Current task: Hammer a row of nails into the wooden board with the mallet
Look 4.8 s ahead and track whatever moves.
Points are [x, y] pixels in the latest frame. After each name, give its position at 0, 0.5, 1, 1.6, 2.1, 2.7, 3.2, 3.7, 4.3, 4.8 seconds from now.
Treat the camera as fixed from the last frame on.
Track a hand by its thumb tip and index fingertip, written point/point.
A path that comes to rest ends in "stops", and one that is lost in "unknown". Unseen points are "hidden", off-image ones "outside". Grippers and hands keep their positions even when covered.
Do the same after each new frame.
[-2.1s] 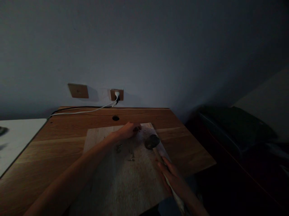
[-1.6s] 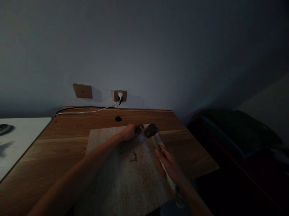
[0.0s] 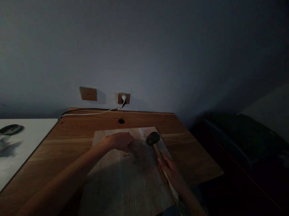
rubber mallet with pale handle: [163, 162] [163, 162] [162, 161] [152, 155] [151, 156] [150, 162] [151, 162] [151, 161] [151, 161] [149, 155]
left hand: [126, 151]/[127, 149] [136, 136]/[139, 136] [135, 138]/[140, 134] [136, 138]/[141, 130] [135, 138]/[140, 130] [124, 153]/[125, 147] [127, 141]/[131, 140] [129, 139]/[131, 141] [129, 137]/[135, 135] [130, 138]/[134, 134]
right hand: [158, 157]/[154, 156] [158, 157]/[154, 155] [158, 157]/[154, 157] [147, 149]/[148, 154] [145, 150]/[145, 155] [146, 157]/[144, 159] [146, 157]/[144, 159] [146, 156]/[144, 157] [146, 156]/[144, 157] [143, 149]/[143, 155]

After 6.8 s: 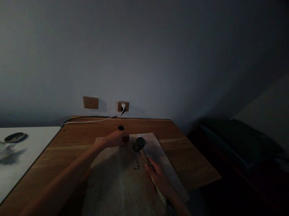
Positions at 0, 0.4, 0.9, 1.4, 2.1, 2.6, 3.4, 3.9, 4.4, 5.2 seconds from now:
rubber mallet with pale handle: [149, 167] [149, 168] [146, 166] [140, 162] [148, 164] [154, 170] [153, 169] [152, 168] [137, 163] [136, 163]
left hand: [121, 143]/[126, 143] [122, 144]/[126, 144] [122, 144]/[128, 142] [125, 144]/[130, 138] [125, 146]/[129, 141] unknown
right hand: [144, 163]/[142, 163] [144, 163]/[141, 163] [141, 160]/[140, 164] [134, 156]/[134, 161] [143, 160]/[141, 161] [149, 164]/[148, 162] [149, 164]/[145, 165] [147, 164]/[144, 163] [131, 157]/[132, 162] [129, 156]/[130, 161]

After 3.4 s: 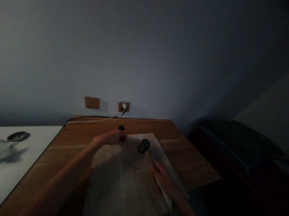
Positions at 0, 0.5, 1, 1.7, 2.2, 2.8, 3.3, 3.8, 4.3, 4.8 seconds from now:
rubber mallet with pale handle: [154, 169] [152, 167] [138, 162] [137, 162] [137, 163] [163, 164] [158, 164] [144, 158] [137, 156] [137, 157]
left hand: [120, 143]/[123, 143] [120, 144]/[122, 143] [119, 144]/[127, 140] [121, 145]/[127, 139] [120, 145]/[126, 141] [142, 159]/[143, 159] [143, 162]/[141, 164] [111, 144]/[115, 145] [112, 147]/[119, 146] [110, 145]/[115, 146]
right hand: [149, 163]/[146, 164] [148, 163]/[144, 163] [132, 156]/[132, 161] [130, 155]/[131, 161] [130, 157]/[132, 163] [158, 157]/[156, 160] [152, 158]/[151, 161] [138, 152]/[137, 156] [131, 152]/[131, 156] [132, 151]/[132, 151]

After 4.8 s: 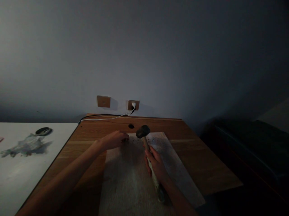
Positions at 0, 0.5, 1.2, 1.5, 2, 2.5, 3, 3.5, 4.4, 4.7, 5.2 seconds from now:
rubber mallet with pale handle: [149, 155] [149, 155] [147, 156] [147, 156] [145, 158] [144, 161] [143, 161] [154, 154] [151, 154] [144, 159] [144, 159]
left hand: [122, 142]/[126, 144] [123, 141]/[126, 144] [126, 140]/[129, 140] [126, 141]/[129, 140] [126, 143]/[131, 136] [125, 143]/[131, 135] [125, 142]/[130, 135] [135, 152]/[139, 148] [120, 141]/[123, 142] stops
right hand: [144, 149]/[143, 149] [144, 149]/[143, 148] [143, 152]/[140, 150] [143, 152]/[140, 149] [141, 155]/[138, 151] [139, 158]/[137, 159] [138, 158]/[137, 159] [150, 150]/[147, 147] [148, 151]/[143, 145] [140, 159]/[138, 158] [140, 157]/[136, 153]

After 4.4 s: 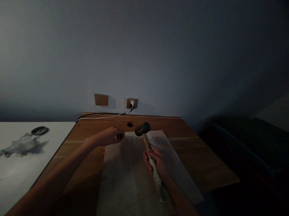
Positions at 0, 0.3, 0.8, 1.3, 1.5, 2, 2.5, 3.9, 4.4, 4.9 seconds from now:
rubber mallet with pale handle: [150, 153] [142, 158] [143, 157] [140, 157] [138, 157] [136, 159] [137, 159] [205, 161] stops
pale wooden board: [141, 170] [141, 170] [141, 170] [141, 170] [141, 170] [141, 170] [141, 170] [147, 167] [190, 156] [189, 156]
small metal nail: [123, 136] [124, 137] [123, 136] [123, 136] [122, 136] hidden hidden [139, 137] stops
left hand: [119, 140]/[122, 140] [119, 142]/[122, 142] [120, 141]/[122, 140] [118, 142]/[125, 137] [118, 142]/[127, 132] [120, 141]/[126, 136] [119, 141]/[125, 137] [115, 138]/[117, 132] [151, 136]/[155, 130] [155, 136]/[155, 129]
right hand: [146, 150]/[141, 143] [139, 157]/[137, 157] [138, 156]/[134, 151] [136, 158]/[134, 155] [134, 159]/[131, 154] [132, 163]/[130, 160] [133, 162]/[129, 154] [171, 183]/[169, 170] [217, 163]/[214, 158] [228, 172]/[224, 166]

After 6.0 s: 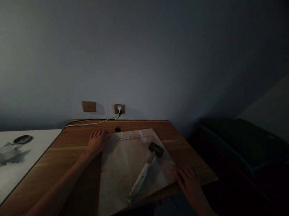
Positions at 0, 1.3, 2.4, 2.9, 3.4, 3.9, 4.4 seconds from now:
pale wooden board: [134, 163] [119, 168] stops
left hand: [109, 136]/[108, 134] [102, 144]/[107, 139] [109, 140]/[111, 139] [110, 141]/[112, 141] [109, 139]/[109, 140] [109, 141]/[112, 141] [110, 140]/[114, 141]
right hand: [177, 176]/[172, 171] [136, 135]/[137, 131] [133, 137]/[131, 137] [132, 137]/[128, 136] [128, 138]/[125, 138] stops

